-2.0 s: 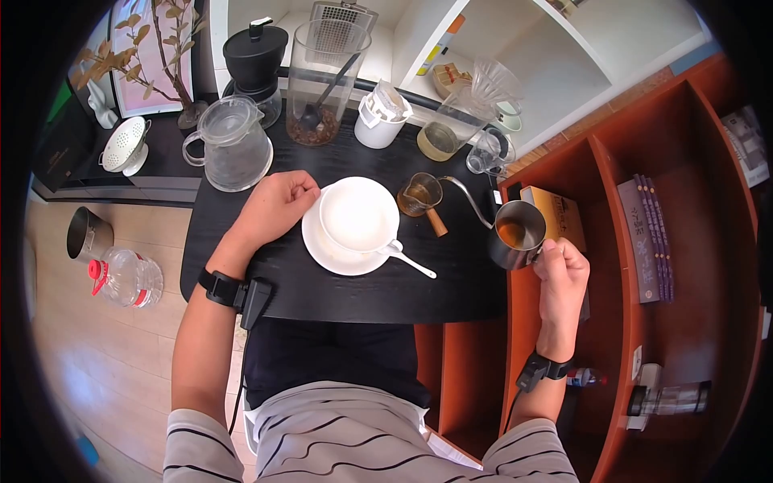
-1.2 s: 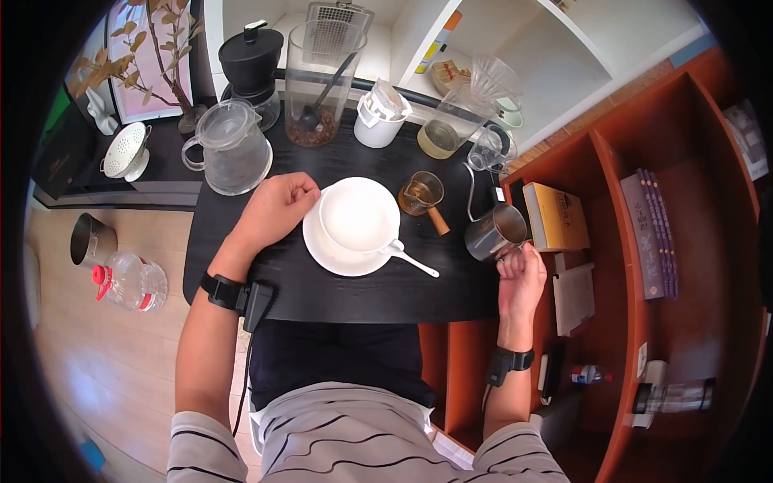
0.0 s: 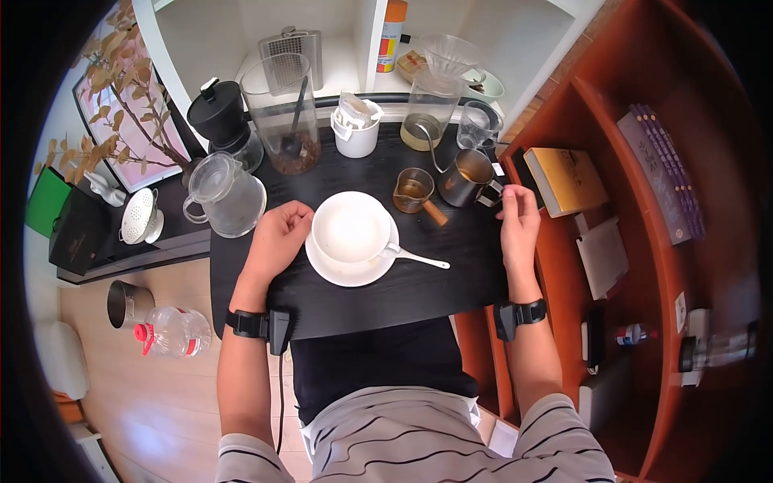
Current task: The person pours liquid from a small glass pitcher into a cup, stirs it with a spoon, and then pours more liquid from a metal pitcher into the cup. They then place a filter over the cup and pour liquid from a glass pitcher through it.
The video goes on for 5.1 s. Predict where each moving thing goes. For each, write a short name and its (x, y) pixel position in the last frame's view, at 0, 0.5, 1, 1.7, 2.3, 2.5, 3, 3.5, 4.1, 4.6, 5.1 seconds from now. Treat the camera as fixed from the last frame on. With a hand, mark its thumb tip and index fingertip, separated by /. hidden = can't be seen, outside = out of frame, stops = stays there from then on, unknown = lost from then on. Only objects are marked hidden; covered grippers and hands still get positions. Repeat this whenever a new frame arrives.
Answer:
small glass pitcher with wooden handle: (413, 191) (413, 191) (413, 191) (413, 191) (412, 189) (412, 190) (421, 195) (423, 198) (426, 200) stops
white ceramic spoon: (419, 258) (419, 258) (412, 255) (421, 240) stops
right hand: (507, 189)/(500, 192) (460, 226)/(464, 224) (442, 255)/(455, 246) (441, 251)/(446, 242) (441, 228)/(453, 218) (442, 225)/(451, 217) (452, 225)/(459, 218) (452, 225)/(458, 221) (452, 223)/(460, 223) (452, 223)/(459, 224) (450, 226)/(461, 234)

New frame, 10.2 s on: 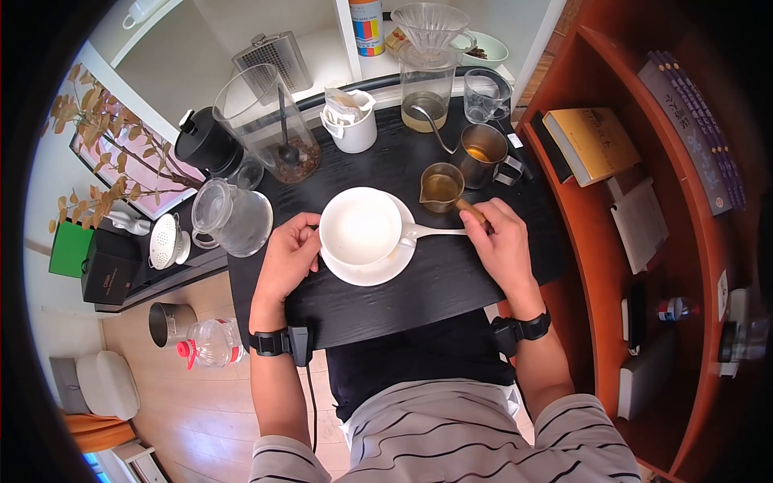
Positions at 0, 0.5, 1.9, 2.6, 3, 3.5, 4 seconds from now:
right hand: (462, 215)/(471, 216) (462, 216)/(471, 219) (457, 219)/(476, 229) (458, 229)/(478, 239) (455, 225)/(474, 236) stops

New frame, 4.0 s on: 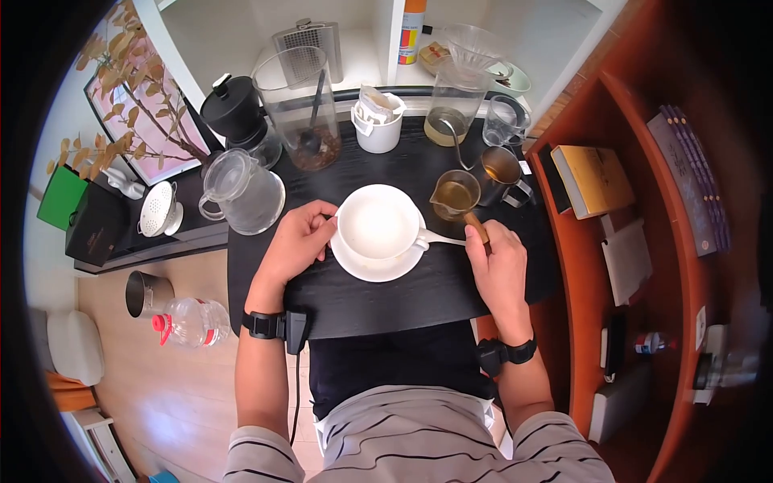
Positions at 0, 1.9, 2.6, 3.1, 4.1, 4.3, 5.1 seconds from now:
small glass pitcher with wooden handle: (455, 196) (390, 211) (368, 197) (384, 186) (426, 192) (423, 183) (375, 186)
right hand: (467, 229)/(482, 243) (422, 246)/(443, 244) (403, 227)/(423, 225) (417, 220)/(441, 219) (455, 227)/(475, 225) (455, 216)/(475, 216) (414, 219)/(433, 215)

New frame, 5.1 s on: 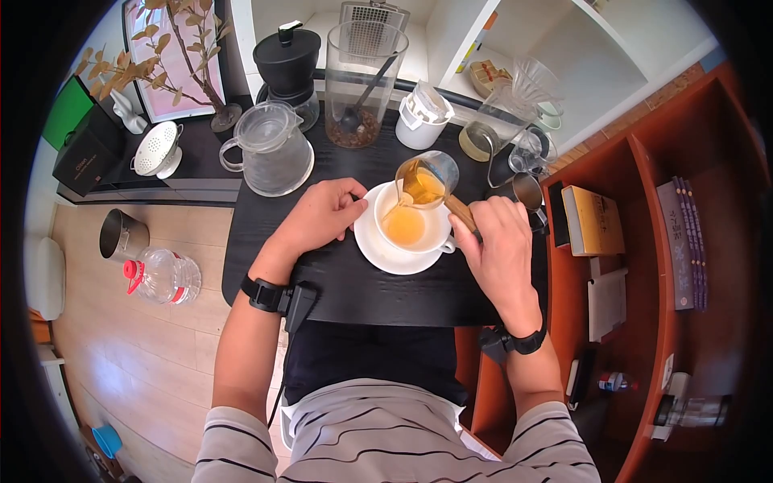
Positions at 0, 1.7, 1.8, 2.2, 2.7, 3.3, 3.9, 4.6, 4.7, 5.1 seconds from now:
small glass pitcher with wooden handle: (426, 180) (449, 168) (454, 169) (450, 186) (444, 197) (480, 207) (471, 199) stops
right hand: (453, 220)/(475, 221) (468, 212)/(484, 205) (471, 214)/(487, 206) (470, 230)/(485, 213) (467, 241)/(480, 222) (498, 229)/(497, 234) (508, 237)/(506, 245) (522, 238)/(510, 249) stops

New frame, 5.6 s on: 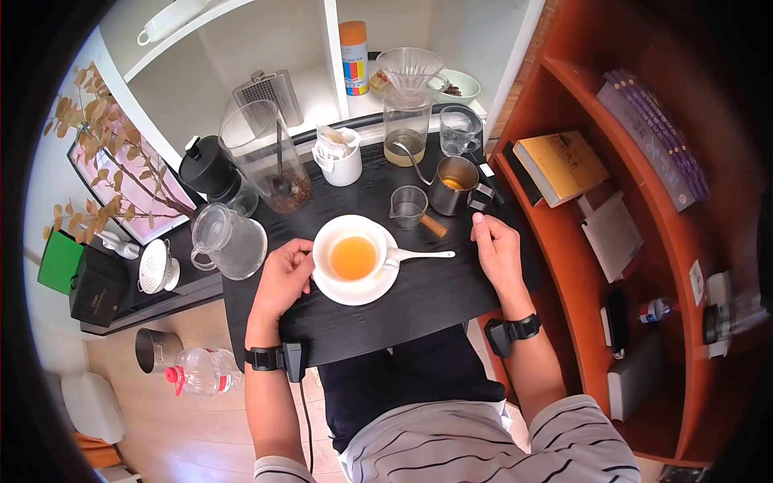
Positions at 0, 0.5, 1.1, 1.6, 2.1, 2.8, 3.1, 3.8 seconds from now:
right hand: (476, 214)/(479, 235) (498, 188)/(506, 205) (489, 183)/(490, 186) (482, 202)/(486, 199) (483, 199)/(483, 198) (485, 199)/(484, 200) (488, 198)/(487, 198) (446, 231)/(453, 221)

